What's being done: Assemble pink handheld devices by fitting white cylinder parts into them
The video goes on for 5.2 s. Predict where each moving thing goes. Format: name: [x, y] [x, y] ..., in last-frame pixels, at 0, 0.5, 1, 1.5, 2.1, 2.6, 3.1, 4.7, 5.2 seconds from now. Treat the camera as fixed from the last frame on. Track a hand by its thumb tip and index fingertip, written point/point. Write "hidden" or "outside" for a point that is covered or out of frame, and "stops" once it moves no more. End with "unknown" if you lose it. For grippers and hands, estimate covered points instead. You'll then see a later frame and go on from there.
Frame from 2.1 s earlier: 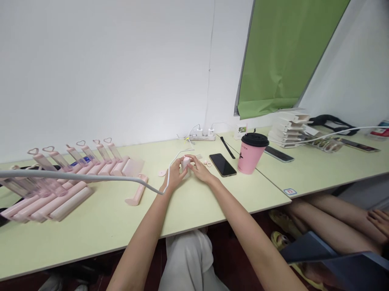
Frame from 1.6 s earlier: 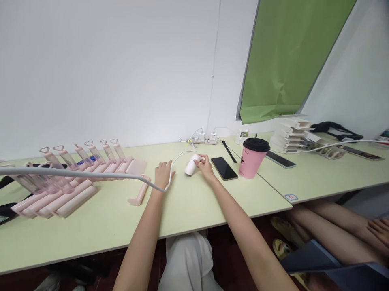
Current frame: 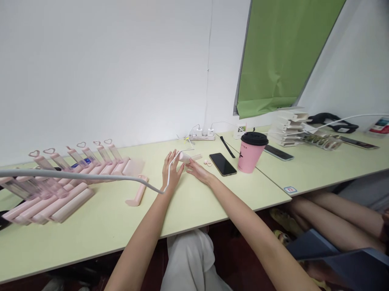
white lint roller cylinder: [185, 158] [166, 163] [163, 166] [160, 165] stops
clear pink roller handle: [196, 157] [191, 160] [193, 159] [184, 165] [183, 164] [181, 162] [186, 170] [189, 174] [188, 173]
pink heart-shaped handle cap: [207, 163] hidden hidden hidden [195, 159] [195, 162] [194, 167] hidden hidden
left hand: [182, 164]/[180, 152] [162, 159]/[155, 155] [154, 162]/[147, 161] [179, 167]/[178, 158] [175, 166]/[175, 166] [174, 166]/[174, 166] [179, 172]/[178, 173] unknown
right hand: [190, 159]/[185, 159] [194, 162]/[192, 160] [205, 162]/[201, 157] [190, 164]/[190, 161] [196, 158]/[189, 152] [194, 161]/[194, 164] [194, 166]/[194, 168] [193, 172]/[192, 171] [193, 170]/[192, 170]

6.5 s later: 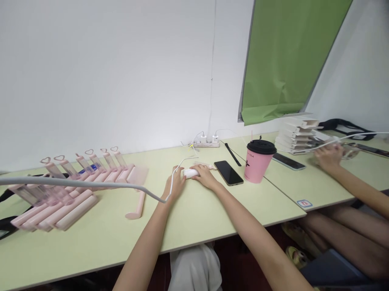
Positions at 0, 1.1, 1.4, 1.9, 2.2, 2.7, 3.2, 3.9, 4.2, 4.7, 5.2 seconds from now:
white lint roller cylinder: [190, 173] [191, 169] [189, 171] [193, 171] [193, 174] [190, 170] [188, 174] [184, 171] [186, 175] [186, 176] [182, 182]
pink roller frame: [139, 205] [188, 176] [185, 178] [191, 179] [194, 182] [191, 177] [191, 183] [185, 190] [187, 192] [189, 191] [189, 188]
left hand: [185, 176]/[185, 169] [186, 179]/[181, 168] [184, 178]/[180, 166] [186, 179]/[182, 166] [189, 184]/[187, 171] [187, 179]/[185, 170] [193, 183]/[186, 162] [193, 177]/[187, 166] [194, 183]/[187, 167] [195, 183]/[187, 170] [186, 172]/[187, 174]
right hand: [192, 178]/[190, 169] [193, 173]/[190, 164] [191, 175]/[188, 165] [193, 173]/[191, 166] [193, 174]/[191, 169] [193, 170]/[192, 161] [190, 168]/[186, 163] stops

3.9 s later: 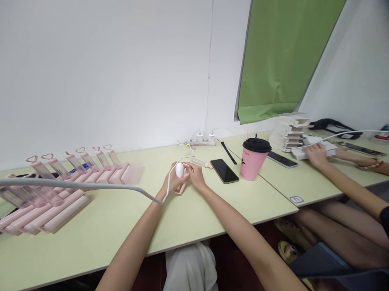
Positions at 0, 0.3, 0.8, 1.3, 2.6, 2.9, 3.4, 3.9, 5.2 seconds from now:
white lint roller cylinder: [180, 170] [182, 174] [182, 174] [178, 181] [178, 173] [184, 169] [185, 170] [188, 170] [186, 167]
pink roller frame: [181, 188] [183, 190] [184, 190] [185, 186] [176, 180] [185, 176] [188, 176] stops
left hand: [188, 175]/[183, 164] [190, 181]/[183, 166] [191, 181]/[182, 169] [182, 171]/[183, 173] [173, 170]/[174, 171] [177, 178]/[175, 171] [180, 177]/[176, 173] [181, 176]/[180, 168] [183, 175]/[182, 170]
right hand: [185, 165]/[180, 164] [186, 167]/[182, 168] [186, 166]/[185, 173] [185, 167]/[183, 174] [178, 179]/[176, 169] [186, 169]/[188, 163] [191, 163]/[192, 161] [192, 162]/[194, 166] [195, 160]/[192, 159]

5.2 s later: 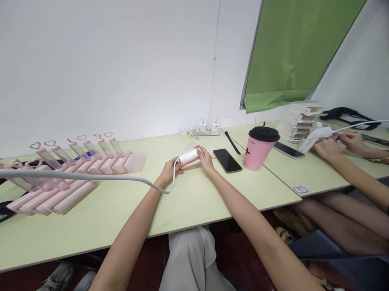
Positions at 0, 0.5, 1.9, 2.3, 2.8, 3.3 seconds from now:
white lint roller cylinder: [189, 156] [185, 161] [188, 161] [186, 162] [180, 165] [165, 161]
pink roller frame: [191, 164] [187, 170] [190, 175] [189, 175] [187, 169] [173, 162]
clear pink roller handle: [203, 152] [203, 152] [203, 152] [203, 152] [198, 150] [184, 162]
left hand: [186, 164]/[185, 159] [192, 171]/[184, 151] [195, 169]/[187, 155] [195, 169]/[186, 155] [187, 160]/[181, 157] [170, 154]/[171, 158]
right hand: [198, 149]/[195, 148] [186, 156]/[183, 153] [191, 153]/[192, 161] [190, 153]/[191, 161] [201, 152]/[199, 149] [191, 161]/[188, 159]

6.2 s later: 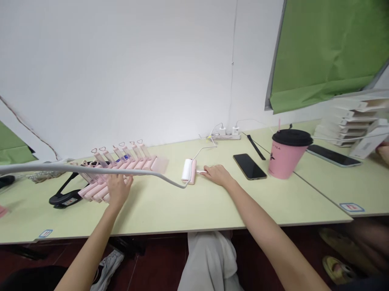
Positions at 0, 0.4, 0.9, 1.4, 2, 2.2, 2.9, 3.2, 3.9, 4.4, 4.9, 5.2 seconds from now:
white lint roller cylinder: [187, 170] [201, 174] [201, 168] [203, 169] [222, 185] [213, 180] [190, 164] [211, 177] [188, 156] [182, 157] [185, 156] [185, 156]
pink roller frame: [193, 172] [207, 175] [205, 172] [206, 173] [228, 187] [218, 184] [193, 166] [216, 179] [192, 159] [188, 159] [191, 157] [191, 158]
clear pink roller handle: [201, 172] [214, 174] hidden hidden [236, 183] [226, 183] [199, 165] [224, 178] [198, 159] [195, 159] [198, 157] [199, 158]
translucent pink roller cover: [160, 164] [160, 164] [152, 165] [147, 167] [151, 170] [152, 169] [154, 162] [156, 159] [168, 159] [176, 159] [178, 158] [179, 159]
left hand: [131, 176]/[130, 171] [175, 164]/[175, 162] [165, 166]/[164, 161] [166, 169]/[164, 162] [167, 169]/[163, 160] [167, 168]/[161, 160] [170, 165]/[159, 157] [173, 162]/[157, 154] unknown
right hand: [202, 173]/[207, 171] [210, 174]/[221, 174] [210, 169]/[215, 170] [210, 170]/[218, 171] [244, 183]/[242, 177] [234, 184]/[229, 179] [200, 168]/[199, 164] [228, 184]/[225, 176] [201, 162]/[198, 155] stops

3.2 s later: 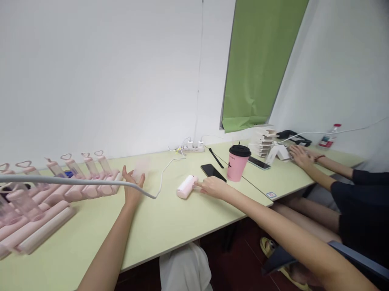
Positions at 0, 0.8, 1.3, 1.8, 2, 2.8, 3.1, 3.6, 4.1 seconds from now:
white lint roller cylinder: [185, 187] [160, 168] [155, 169] [158, 168] [159, 168] [159, 169] [154, 175] [157, 173] [158, 175]
pink roller frame: [190, 188] [165, 170] [161, 171] [164, 169] [165, 169] [165, 171] [161, 177] [163, 175] [164, 177]
clear pink roller handle: [198, 186] [171, 171] [169, 170] [172, 169] [172, 169] [172, 171] [169, 175] [171, 173] [172, 174]
translucent pink roller cover: [140, 171] [151, 172] [157, 172] [161, 171] [161, 171] [160, 171] [161, 176] [165, 171] [167, 173]
right hand: [201, 191]/[197, 184] [174, 173]/[170, 166] [172, 174]/[167, 167] [174, 173]/[169, 166] [174, 174]/[169, 166] [175, 174]/[170, 168] [172, 178]/[167, 172] [173, 174]/[169, 170] [174, 175]/[171, 170]

